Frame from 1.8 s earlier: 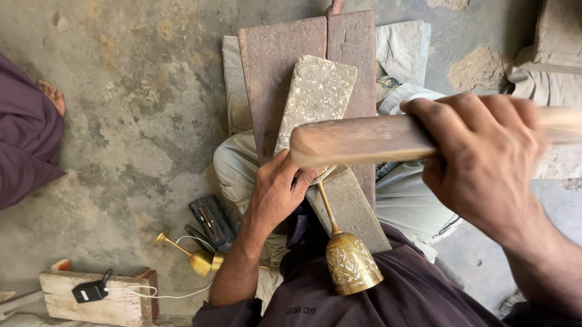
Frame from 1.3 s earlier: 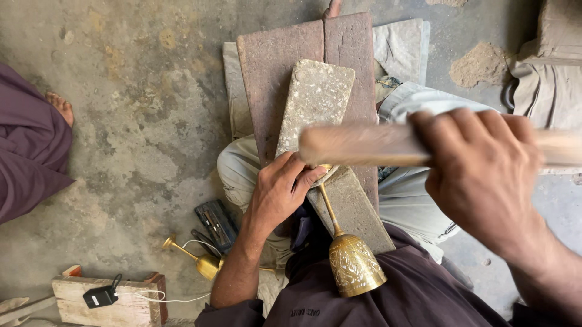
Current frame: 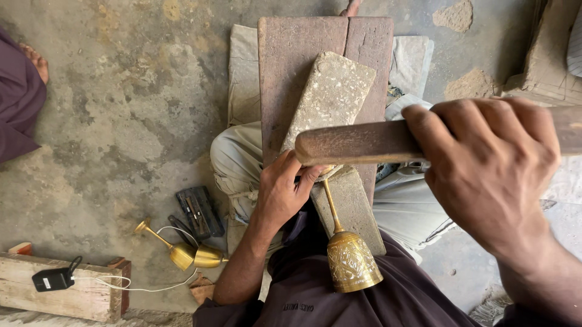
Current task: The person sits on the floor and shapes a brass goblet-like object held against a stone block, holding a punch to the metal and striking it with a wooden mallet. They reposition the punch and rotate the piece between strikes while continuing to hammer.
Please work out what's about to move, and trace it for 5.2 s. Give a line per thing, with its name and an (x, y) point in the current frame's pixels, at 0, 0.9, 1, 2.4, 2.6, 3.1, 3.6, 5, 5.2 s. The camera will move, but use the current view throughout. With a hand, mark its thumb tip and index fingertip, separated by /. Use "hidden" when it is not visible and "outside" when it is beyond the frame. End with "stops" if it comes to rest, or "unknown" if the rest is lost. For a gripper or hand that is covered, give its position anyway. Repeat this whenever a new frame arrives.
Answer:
wooden mallet stick: (446, 138) (426, 142) (423, 139) (431, 165) (399, 202) (391, 202) (383, 201) (430, 139) (432, 141)
metal punch: hidden hidden hidden (293, 148) (281, 150) (295, 147) (279, 143) (327, 134) (331, 134)
left hand: (322, 167)/(313, 154) (317, 170)/(311, 151) (320, 171)/(314, 153) (308, 158)/(298, 143) (293, 162)/(283, 151) (304, 159)/(294, 145) (294, 154)/(284, 145) (330, 151)/(324, 130) (332, 151)/(327, 130)
right hand: (430, 126)/(425, 106) (421, 131)/(412, 107) (428, 126)/(421, 111) (426, 190)/(442, 174) (401, 215)/(410, 189) (367, 219)/(366, 188) (395, 193)/(392, 169) (440, 148)/(437, 122) (446, 150)/(442, 120)

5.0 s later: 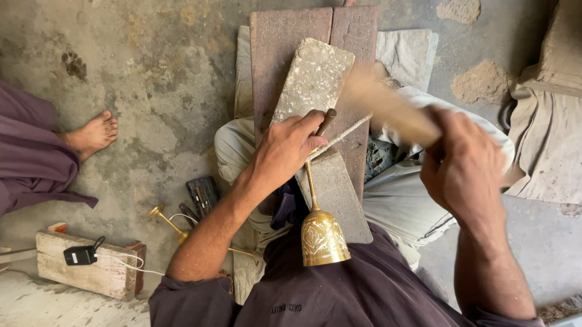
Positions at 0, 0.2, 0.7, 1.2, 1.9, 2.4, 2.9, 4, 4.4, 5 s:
wooden mallet stick: (427, 130) (431, 133) (435, 127) (447, 103) (442, 114) (476, 69) (435, 104) (400, 86) (438, 28) (396, 88)
metal punch: (324, 125) (327, 125) (333, 129) (323, 127) (324, 130) (337, 134) hidden hidden (333, 139) (332, 137)
left hand: (326, 142)/(320, 121) (329, 142)/(323, 121) (329, 145)/(332, 123) (331, 142)/(323, 117) (332, 142)/(321, 125) (337, 146)/(338, 124) (334, 142)/(322, 133) (331, 148)/(323, 133) (343, 151)/(333, 132) (326, 152)/(319, 141)
right hand: (439, 140)/(434, 112) (447, 142)/(441, 110) (448, 134)/(446, 108) (441, 129)/(453, 94) (445, 111)/(439, 88) (436, 113)/(459, 81) (443, 88)/(432, 79) (426, 69)/(399, 67) (419, 70)/(410, 57) (388, 70)/(385, 62)

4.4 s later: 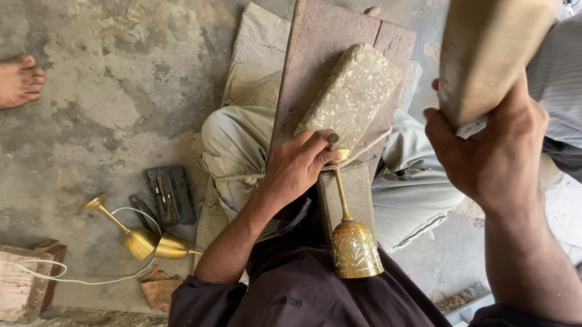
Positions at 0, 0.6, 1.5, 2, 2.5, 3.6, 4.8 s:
wooden mallet stick: (486, 68) (441, 112) (437, 155) (412, 157) (425, 155) (417, 160) (422, 166)
metal punch: (331, 144) (333, 142) (336, 140) (329, 139) (329, 140) (322, 137) (319, 138)
left hand: (339, 157)/(333, 137) (327, 156)/(320, 143) (331, 156)/(337, 133) (326, 154)/(330, 131) (326, 154)/(330, 131) (324, 151)/(327, 126) (320, 150)/(321, 129)
right hand: (449, 99)/(446, 85) (431, 93)/(430, 85) (429, 166)/(448, 146) (411, 164)/(421, 137) (416, 171)/(431, 149) (413, 174)/(431, 152) (425, 174)/(423, 134)

